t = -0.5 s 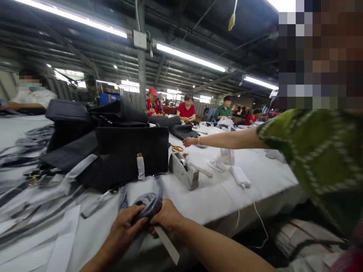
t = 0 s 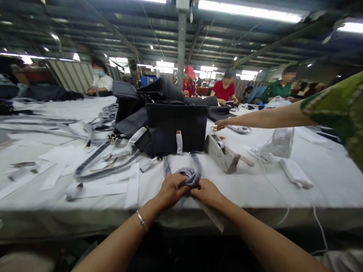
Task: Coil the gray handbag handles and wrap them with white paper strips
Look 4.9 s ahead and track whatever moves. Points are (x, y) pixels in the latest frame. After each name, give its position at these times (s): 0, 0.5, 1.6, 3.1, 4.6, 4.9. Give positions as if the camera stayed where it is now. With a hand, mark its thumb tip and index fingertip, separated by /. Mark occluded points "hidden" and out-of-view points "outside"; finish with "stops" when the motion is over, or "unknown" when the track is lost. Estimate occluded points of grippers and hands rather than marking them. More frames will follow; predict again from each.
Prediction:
white paper strip: (211, 215) (199, 210) (194, 200) (192, 196) (189, 199) (190, 195)
right hand: (195, 190)/(193, 190) (196, 194)/(193, 194) (185, 181)/(184, 178) (186, 176)/(185, 174) (197, 186)/(194, 187) (191, 179)/(188, 182)

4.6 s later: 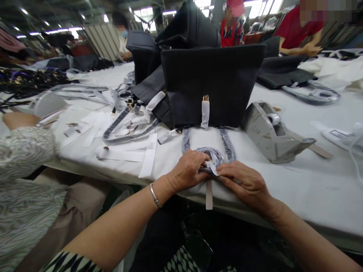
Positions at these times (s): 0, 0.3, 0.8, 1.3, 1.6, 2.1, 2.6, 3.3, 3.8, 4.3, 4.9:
white paper strip: (209, 189) (211, 186) (212, 186) (212, 171) (211, 170) (211, 164) (211, 162) (212, 161) (211, 165) (210, 165) (210, 167)
left hand: (211, 172)/(208, 163) (214, 173)/(211, 164) (213, 175)/(213, 165) (210, 170)/(208, 173) (208, 169)/(206, 172) (213, 168)/(208, 170) (211, 167)/(209, 172) (210, 164)/(211, 167) unknown
right hand: (223, 176)/(218, 176) (214, 166)/(210, 168) (225, 201)/(212, 189) (216, 173)/(210, 172) (215, 170)/(212, 170) (213, 161)/(212, 161) (216, 163)/(209, 161) (215, 157)/(211, 157) (214, 159)/(211, 160) (211, 163)/(214, 164) (209, 161)/(215, 160)

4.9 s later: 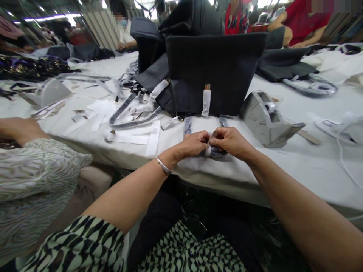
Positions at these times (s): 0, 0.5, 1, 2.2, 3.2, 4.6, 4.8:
coiled gray strap bundle with gold clasps: (211, 148) (211, 147) (210, 143) (208, 143) (210, 143) (209, 145) (205, 142)
right hand: (208, 142)/(213, 142) (210, 143)/(211, 145) (212, 151)/(207, 153) (215, 157)/(207, 153) (307, 106)/(302, 113) (280, 141)/(282, 147) (227, 148)/(223, 153)

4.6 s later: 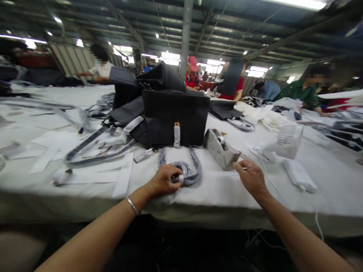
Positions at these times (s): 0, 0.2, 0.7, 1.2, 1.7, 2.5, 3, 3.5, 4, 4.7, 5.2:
coiled gray strap bundle with gold clasps: (181, 173) (178, 170) (179, 168) (175, 163) (176, 163) (177, 165) (176, 162) (176, 160) (178, 161) (174, 157) (164, 156)
white paper strip: (181, 178) (180, 175) (181, 174) (175, 168) (176, 168) (177, 169) (172, 166) (172, 165) (175, 169) (169, 162) (163, 158)
left hand: (178, 181)/(182, 174) (179, 179)/(181, 173) (181, 179)/(181, 173) (176, 172)/(177, 167) (177, 172)/(178, 167) (177, 171)/(178, 165) (173, 166)/(172, 160) (172, 165)/(170, 162) (174, 167)/(172, 165) (169, 163)/(165, 158) (163, 157)/(160, 153)
right hand: (230, 164)/(232, 168) (194, 175)/(192, 180) (180, 175)/(181, 181) (174, 171)/(178, 178) (176, 173)/(179, 179) (174, 178)/(176, 179) (173, 172)/(175, 172) (175, 171)/(176, 174) (178, 171)/(179, 174) (174, 162)/(171, 168) (166, 160)/(167, 166)

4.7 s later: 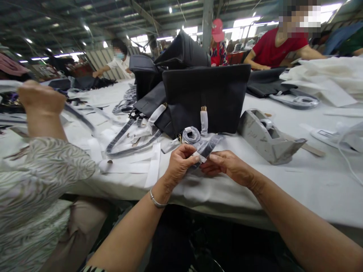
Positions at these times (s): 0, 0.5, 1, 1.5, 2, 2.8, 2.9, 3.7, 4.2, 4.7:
coiled gray strap bundle with gold clasps: (204, 150) (193, 149) (191, 150) (190, 151) (193, 150) (209, 164) (209, 164) (212, 168) (207, 168) (207, 168)
white paper strip: (200, 156) (192, 151) (189, 150) (188, 153) (191, 154) (208, 173) (208, 173) (210, 176) (213, 179) (213, 179)
small rolled gray strap in plastic: (191, 136) (191, 136) (191, 136) (191, 136) (191, 136) (191, 136) (191, 136) (192, 138) (199, 113) (136, 118)
left hand: (200, 158)/(194, 152) (193, 151)/(187, 146) (190, 150)/(188, 145) (191, 150)/(191, 145) (197, 155)/(195, 148) (212, 179)/(213, 172) (212, 180)/(214, 174) (197, 178)/(196, 168) (148, 171)/(149, 170) (141, 165)/(142, 162)
right hand: (206, 157)/(201, 163) (196, 155)/(197, 160) (193, 151)/(198, 156) (192, 151)/(201, 158) (220, 163)/(216, 159) (227, 186)/(227, 189) (235, 186)/(237, 189) (193, 148)/(192, 140) (197, 116)/(195, 112) (128, 126)/(134, 123)

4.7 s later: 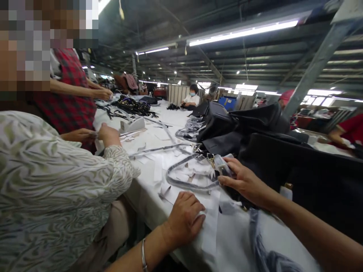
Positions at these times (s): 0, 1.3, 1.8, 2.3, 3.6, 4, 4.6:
black handbag with gray wrapped handles: (306, 181) (306, 181) (286, 177) (288, 167) hidden (322, 162) (353, 160)
coiled gray strap bundle with gold clasps: (278, 263) (278, 263) (278, 263) (278, 263) outside outside outside
left hand: (206, 219)/(206, 215) (202, 230)/(204, 211) (206, 224)/(204, 213) (222, 240)/(221, 220) outside unknown
right hand: (219, 176)/(218, 171) (255, 144)/(257, 128) (350, 185)/(361, 185) (335, 190)/(336, 185) unknown

